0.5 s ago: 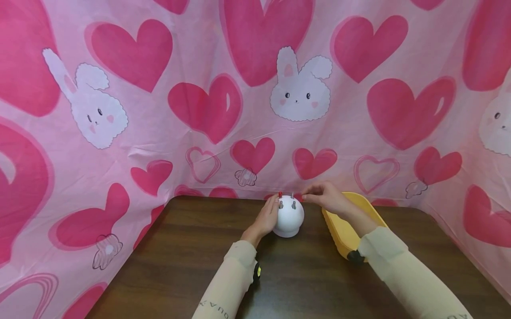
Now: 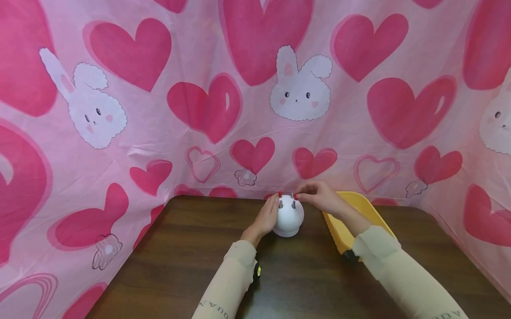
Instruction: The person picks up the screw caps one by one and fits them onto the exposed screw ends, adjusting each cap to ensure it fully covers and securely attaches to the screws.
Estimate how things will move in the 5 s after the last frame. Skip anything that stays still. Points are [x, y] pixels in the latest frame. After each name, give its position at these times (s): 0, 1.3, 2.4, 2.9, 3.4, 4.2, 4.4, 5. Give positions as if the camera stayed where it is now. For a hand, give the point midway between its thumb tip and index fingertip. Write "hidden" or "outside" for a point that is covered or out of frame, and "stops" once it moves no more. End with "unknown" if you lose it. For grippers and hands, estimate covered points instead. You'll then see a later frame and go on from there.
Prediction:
small red screw cap: [295, 196] [289, 196] [283, 199] [281, 202] stops
right hand: [297, 197] [288, 195] [283, 197] [280, 203] [281, 203] [293, 199] [296, 198] [307, 196]

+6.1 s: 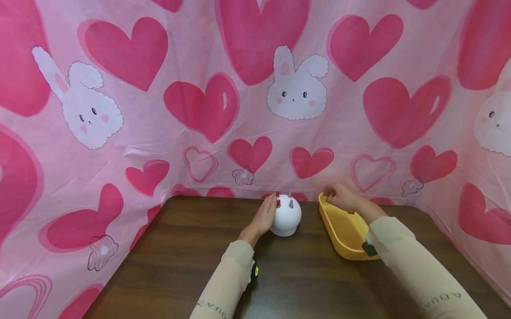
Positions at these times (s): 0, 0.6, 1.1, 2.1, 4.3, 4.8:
right hand: [326, 199] [334, 201] [338, 203] [345, 211] unknown

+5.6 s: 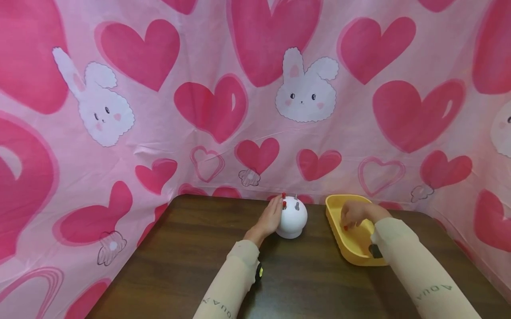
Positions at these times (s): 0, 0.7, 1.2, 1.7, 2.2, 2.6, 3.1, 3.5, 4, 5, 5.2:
small red screw cap: [346, 229] [336, 215] [336, 211] [335, 206] [332, 201] [329, 197] [323, 193] [319, 191] [313, 191] [302, 192] [300, 192]
right hand: [347, 227] [338, 214] [337, 209] [337, 205] [334, 199] [331, 195] [325, 190] [320, 188] [315, 188] [304, 189] [302, 189]

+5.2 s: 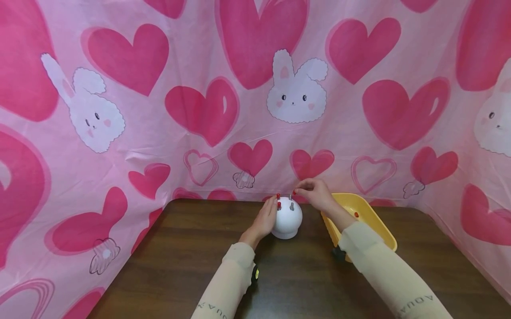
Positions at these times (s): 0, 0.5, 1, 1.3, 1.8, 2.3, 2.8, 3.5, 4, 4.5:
right hand: [296, 190] [292, 191] [290, 195] [291, 196] [298, 196] [315, 194] [328, 197] [344, 201] [350, 207] [355, 214]

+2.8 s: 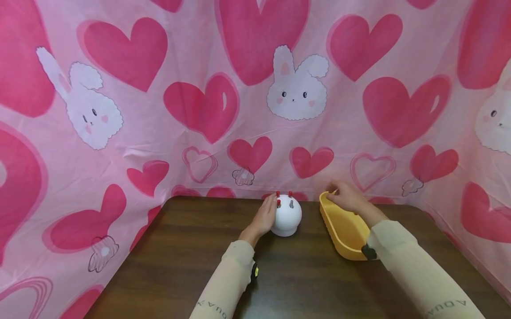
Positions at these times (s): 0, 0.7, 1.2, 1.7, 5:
right hand: [328, 194] [344, 199] [350, 205] [354, 212] unknown

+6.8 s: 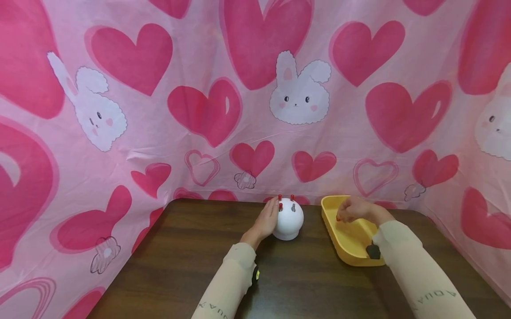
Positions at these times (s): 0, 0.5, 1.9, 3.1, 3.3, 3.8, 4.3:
small red screw cap: [338, 219] [334, 214] [323, 202] [307, 199] [304, 200] [297, 202] [294, 203]
right hand: [341, 220] [336, 214] [324, 201] [306, 198] [303, 199] [298, 201] [296, 203]

